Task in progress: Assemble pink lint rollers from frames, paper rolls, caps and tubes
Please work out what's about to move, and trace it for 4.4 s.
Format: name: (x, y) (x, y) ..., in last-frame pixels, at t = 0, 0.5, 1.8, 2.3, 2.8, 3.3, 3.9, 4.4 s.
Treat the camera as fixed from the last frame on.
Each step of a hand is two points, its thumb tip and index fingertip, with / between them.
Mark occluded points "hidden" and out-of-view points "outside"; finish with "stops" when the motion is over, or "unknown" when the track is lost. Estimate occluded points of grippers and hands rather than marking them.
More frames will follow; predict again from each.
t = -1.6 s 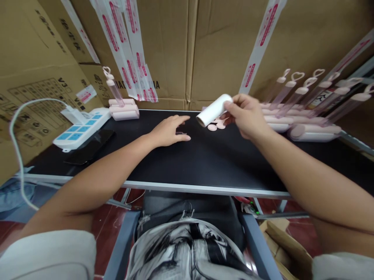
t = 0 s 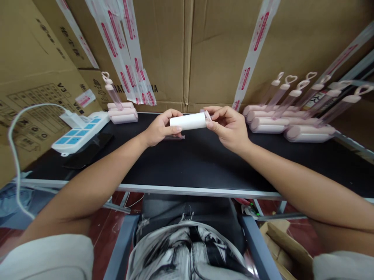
white paper roll: (188, 122) (190, 122) (181, 119) (187, 127) (191, 139) (189, 139) (189, 139) (188, 133)
round pink end cap: hidden hidden (214, 130) (215, 133) (203, 128) (201, 129) (201, 130) (197, 120)
left hand: (185, 131)/(181, 120) (186, 128)/(182, 120) (187, 128)/(184, 115) (191, 138)/(189, 122) (196, 148)/(195, 137) (196, 146)/(196, 135) (196, 148)/(196, 136) (195, 139)/(193, 129)
right hand: (205, 123)/(212, 122) (202, 126)/(207, 122) (215, 132)/(213, 129) (215, 136)/(212, 135) (203, 135)/(214, 138) (200, 140)/(203, 133) (202, 138)/(198, 133) (201, 141)/(200, 116)

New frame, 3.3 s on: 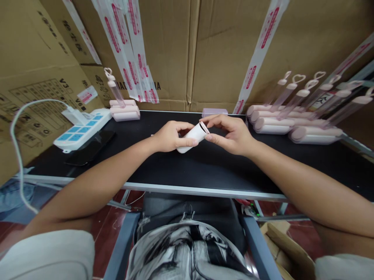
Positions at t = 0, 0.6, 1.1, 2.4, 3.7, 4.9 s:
white paper roll: (193, 138) (193, 137) (192, 132) (184, 118) (194, 131) (191, 138)
round pink end cap: (205, 128) (205, 129) (201, 119) hidden hidden hidden
pink roller frame: (217, 121) (217, 121) (217, 121) (220, 135) (204, 146) (195, 149)
left hand: (200, 145)/(200, 134) (200, 147)/(200, 135) (199, 138)/(197, 127) (185, 112)/(183, 99) (199, 125)/(199, 114) (192, 153)/(202, 130)
right hand: (205, 139)/(207, 132) (206, 137)/(202, 132) (205, 140)/(204, 114) (220, 119)/(220, 120) (203, 117)/(209, 129) (196, 130)/(197, 142)

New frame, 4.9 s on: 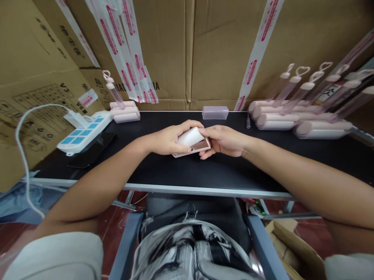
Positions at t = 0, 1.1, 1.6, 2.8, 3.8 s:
white paper roll: (191, 138) (195, 138) (190, 134) (171, 117) (212, 110)
pink roller frame: (194, 149) (205, 135) (202, 131) (178, 122) (207, 118)
left hand: (192, 152)/(202, 129) (201, 147)/(199, 130) (199, 142)/(192, 131) (182, 114)/(176, 111) (179, 129)/(178, 124)
right hand: (195, 129)/(196, 141) (200, 137)/(206, 136) (196, 145)/(201, 134) (219, 117)/(217, 104) (211, 115)/(211, 115)

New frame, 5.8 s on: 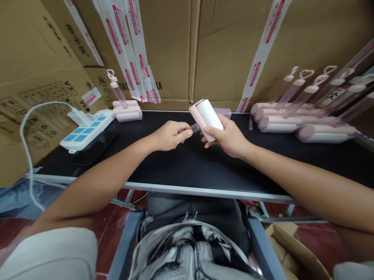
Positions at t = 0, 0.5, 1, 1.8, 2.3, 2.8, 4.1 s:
white paper roll: (210, 117) (206, 123) (204, 121) (204, 121) (205, 124) (204, 129) hidden
pink roller frame: (201, 124) (198, 126) (196, 124) (195, 124) (197, 127) (197, 131) hidden
translucent purple roller cover: (223, 113) (218, 114) (223, 107) (217, 116) (211, 122) (206, 128) hidden
left hand: (193, 133)/(186, 140) (189, 134)/(183, 139) (188, 133)/(180, 139) (189, 133)/(179, 139) (192, 136)/(180, 141) (191, 140)/(181, 143) (192, 135)/(190, 131)
right hand: (201, 129)/(202, 120) (218, 119)/(218, 106) (223, 111)/(221, 106) (214, 120)/(212, 113) (209, 125)/(209, 114) (203, 135)/(201, 114) unknown

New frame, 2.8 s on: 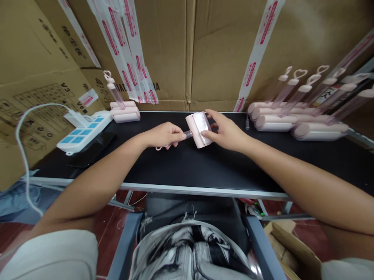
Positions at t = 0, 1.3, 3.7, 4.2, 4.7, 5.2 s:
translucent pink tube handle with heart loop: (185, 135) hidden (304, 111) stops
white paper roll: (202, 129) hidden (284, 135) stops
pink roller frame: (195, 131) hidden (286, 128) stops
translucent purple roller cover: (203, 128) hidden (284, 137) stops
left hand: (188, 140)/(179, 143) (190, 135)/(188, 131) (187, 143)/(187, 139) (186, 143)/(186, 139) (142, 98)/(143, 99) (128, 106)/(120, 100)

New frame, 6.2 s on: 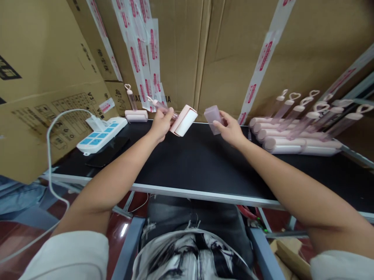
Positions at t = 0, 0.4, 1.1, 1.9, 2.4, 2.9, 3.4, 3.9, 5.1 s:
pink roller frame with heart handle: (178, 120) (182, 127) (207, 125) (192, 142) (192, 142) (190, 144) (189, 144) (154, 141) (178, 144)
white paper roll: (186, 122) (186, 134) (218, 124) (195, 141) (199, 142) (200, 141) (203, 141) (208, 128) (211, 136)
round pink end cap: hidden hidden hidden hidden hidden (194, 137) (196, 137) (201, 120) (190, 134)
left hand: (174, 106)/(170, 111) (181, 116)/(178, 118) (175, 107)/(172, 107) (200, 142)/(192, 141) (202, 148)/(191, 139) (198, 127)/(191, 129) (197, 125)/(192, 126) (192, 137)/(192, 135) (192, 137)/(193, 129)
right hand: (212, 123)/(216, 113) (215, 128)/(214, 120) (209, 131)/(211, 124) (192, 153)/(191, 143) (191, 156)/(188, 144) (191, 151)/(189, 139) (193, 149)/(191, 135) (200, 137)/(201, 125) (217, 144)/(207, 133)

